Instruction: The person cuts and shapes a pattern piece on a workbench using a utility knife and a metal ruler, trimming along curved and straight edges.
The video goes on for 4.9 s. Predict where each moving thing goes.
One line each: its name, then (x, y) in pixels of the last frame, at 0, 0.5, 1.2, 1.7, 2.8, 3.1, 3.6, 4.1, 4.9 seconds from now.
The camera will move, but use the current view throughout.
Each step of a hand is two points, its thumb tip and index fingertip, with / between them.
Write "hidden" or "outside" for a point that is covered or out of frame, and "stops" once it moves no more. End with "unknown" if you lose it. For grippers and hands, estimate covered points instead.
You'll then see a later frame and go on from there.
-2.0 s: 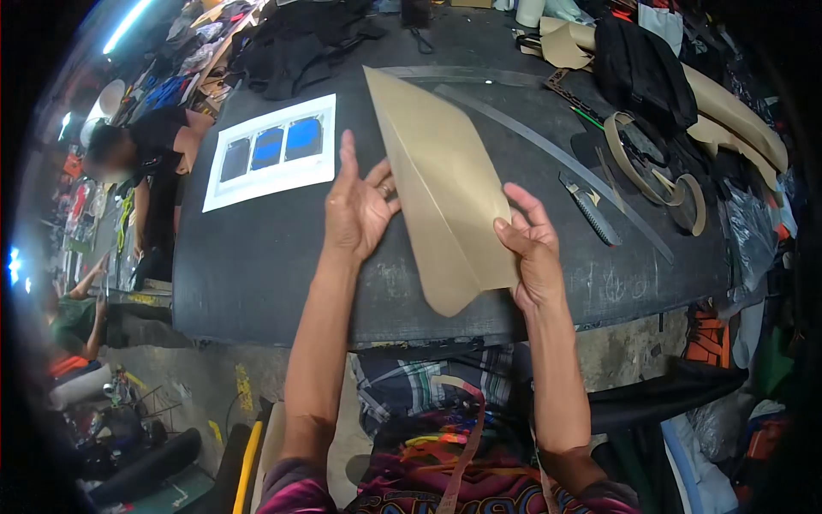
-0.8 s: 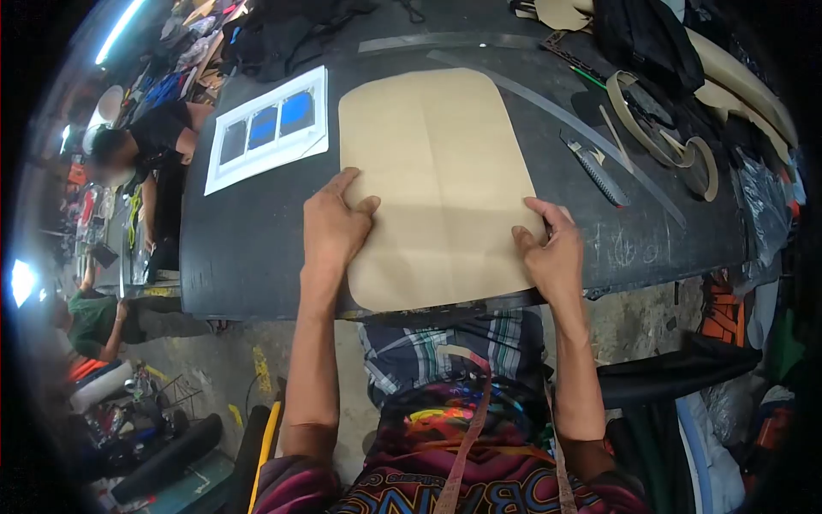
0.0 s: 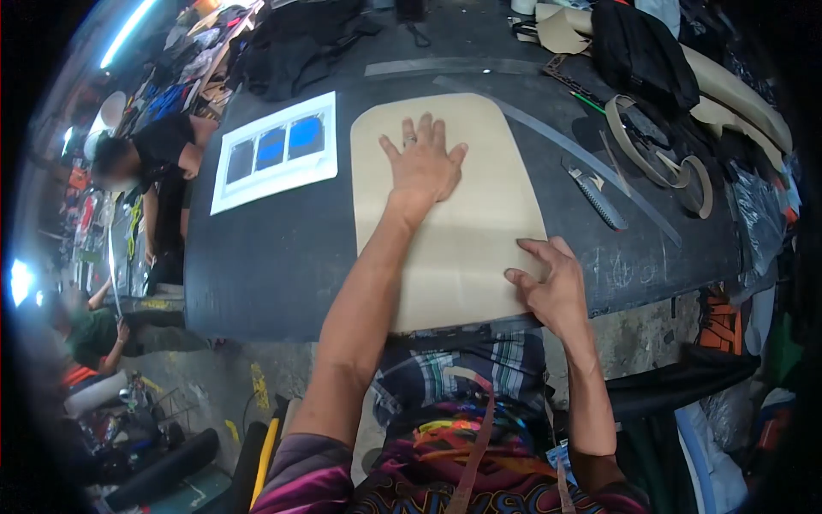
utility knife: (596, 197) (586, 162) (592, 139) (603, 156) stops
long metal ruler: (573, 149) (566, 141) (573, 127) (579, 135) stops
left hand: (463, 148)/(437, 120) (462, 127)/(447, 106) (482, 132)/(466, 108) (455, 145)/(451, 124) (241, 351)/(238, 320) (233, 323)/(231, 297) (215, 316)/(213, 296) (113, 374)/(114, 337) (201, 312)/(204, 271)
right hand: (522, 264)/(533, 236) (577, 158)/(589, 142) (583, 134)/(600, 126) (495, 245)/(498, 201) (494, 246)/(500, 203) (493, 252)/(500, 208) (493, 240)/(502, 196) stops

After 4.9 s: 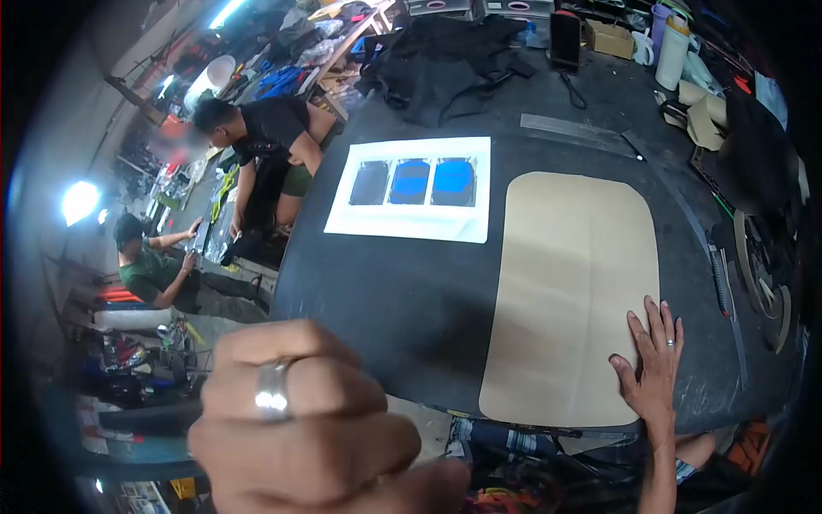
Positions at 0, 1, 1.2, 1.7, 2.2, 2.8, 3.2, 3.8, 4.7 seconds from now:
tan paper pattern piece: (578, 296) (578, 296) (578, 296) (578, 296) (578, 296) (580, 311) (575, 339) (586, 321) (598, 317)
left hand: outside/(440, 471) (602, 308)/(597, 260) (611, 276)/(599, 231) (614, 223)/(604, 189) (607, 233)/(607, 202) (611, 234)/(610, 203) (615, 286)/(618, 250) (618, 283)/(617, 242) (567, 250)/(535, 195)
right hand: (613, 358)/(633, 317) (614, 357)/(634, 315) (610, 362)/(635, 319) (598, 392)/(639, 352) (664, 417)/(663, 399) (630, 411)/(636, 406) (610, 454)/(630, 431) (651, 276)/(655, 266) (674, 282)/(683, 274)

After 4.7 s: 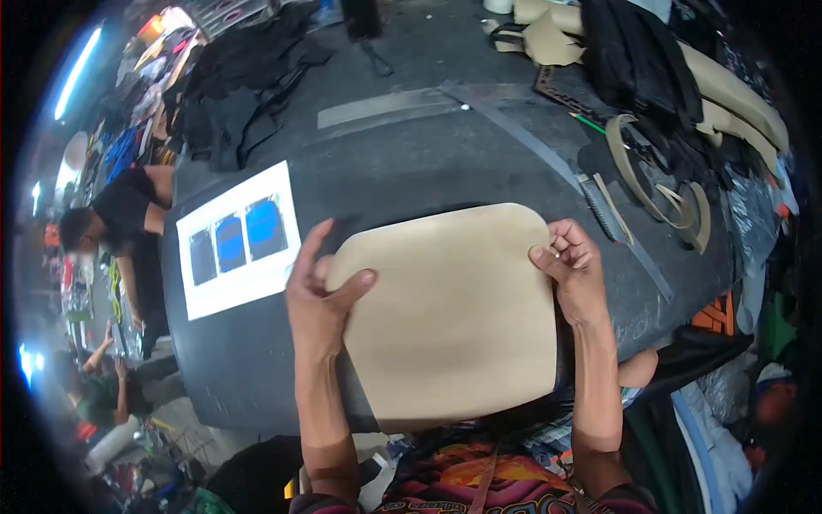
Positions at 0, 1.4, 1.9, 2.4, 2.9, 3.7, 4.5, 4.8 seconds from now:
tan paper pattern piece: (447, 315) (465, 320) (450, 318) (399, 347) (403, 354) (408, 347) stops
utility knife: (601, 208) (601, 208) (601, 208) (597, 203) (613, 207) (561, 243) (488, 256) (487, 258)
left hand: (375, 275)/(329, 223) (356, 300)/(302, 245) (415, 286)/(409, 224) (389, 313)/(392, 259) (445, 315)/(437, 274) (464, 318)/(460, 267) stops
right hand: (528, 250)/(538, 237) (563, 259)/(569, 243) (522, 214)/(543, 180) (593, 221)/(608, 200) (610, 223)/(608, 212) (561, 253)/(562, 250) (500, 268)/(508, 260) (499, 271)/(506, 261)

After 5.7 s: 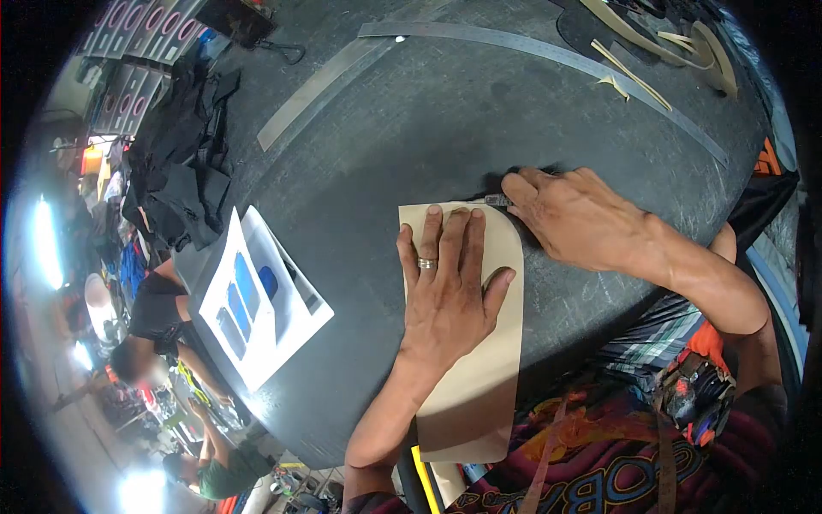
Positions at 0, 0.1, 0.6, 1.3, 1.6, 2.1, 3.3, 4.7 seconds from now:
tan paper pattern piece: (466, 332) (466, 333) (465, 332) (465, 330) (465, 329) (466, 330) (467, 329) (446, 317)
utility knife: (502, 200) (501, 201) (502, 200) (513, 202) (515, 202) (520, 206) (533, 214) (646, 142)
left hand: (505, 273)/(474, 218) (505, 273)/(475, 217) (500, 266)/(475, 216) (495, 264)/(476, 214) (495, 264)/(475, 213) (496, 261)/(478, 213) (494, 260)/(484, 214) (378, 190)/(369, 190)
right hand: (532, 218)/(520, 195) (534, 218)/(520, 195) (539, 216)/(521, 193) (553, 221)/(533, 195) (554, 223)/(536, 198) (559, 231)/(542, 203) (566, 247)/(555, 214) (574, 232)/(581, 185)

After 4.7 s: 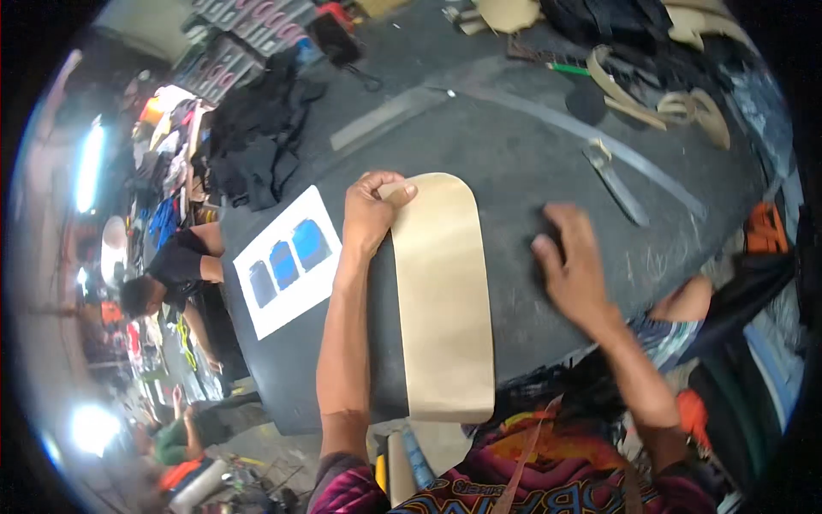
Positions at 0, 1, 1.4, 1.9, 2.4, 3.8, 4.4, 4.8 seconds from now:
tan paper pattern piece: (442, 296) (452, 268) (456, 274) (498, 322) (491, 318) (486, 322) stops
utility knife: (619, 190) (619, 190) (619, 190) (619, 190) (605, 173) (463, 272) stops
left hand: (414, 191)/(409, 190) (418, 216)/(407, 198) (422, 222)/(395, 197) (437, 357)/(420, 326) (484, 349)/(473, 311) (487, 337)/(474, 300) stops
right hand: (544, 241)/(552, 207) (480, 252)/(484, 202) (471, 221)/(474, 169) (479, 292)/(441, 273) (600, 184)/(620, 161) (475, 277)/(478, 265) (481, 279)/(477, 269) (488, 278)/(478, 268)

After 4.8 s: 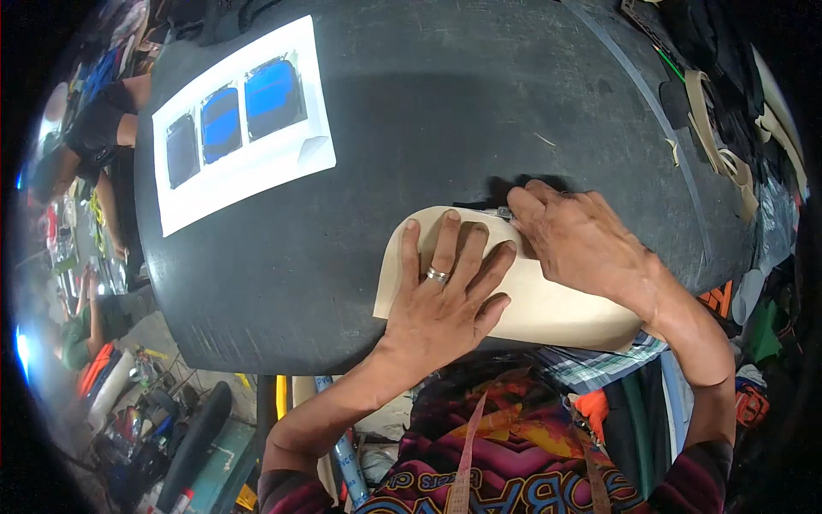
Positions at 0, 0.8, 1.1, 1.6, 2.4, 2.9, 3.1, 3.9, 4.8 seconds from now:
tan paper pattern piece: (506, 285) (508, 286) (510, 286) (512, 285) (522, 284) (554, 291) (554, 292) (595, 183) (489, 167)
utility knife: (505, 213) (511, 216) (514, 217) (520, 220) (639, 253) (659, 268) (657, 268) (637, 288) (641, 260)
left hand: (498, 301)/(504, 252) (500, 299)/(498, 247) (500, 298)/(497, 246) (500, 298)/(498, 246) (503, 291)/(495, 229) (511, 301)/(505, 244) (512, 319)/(511, 253) (572, 260)/(568, 202) (534, 195)/(521, 130)
right hand: (539, 232)/(530, 214) (545, 236)/(535, 217) (549, 238)/(538, 217) (556, 240)/(544, 220) (609, 284)/(641, 250) (637, 290)/(660, 266) (643, 288)/(657, 269) (611, 298)/(622, 287) (632, 496)/(640, 445)

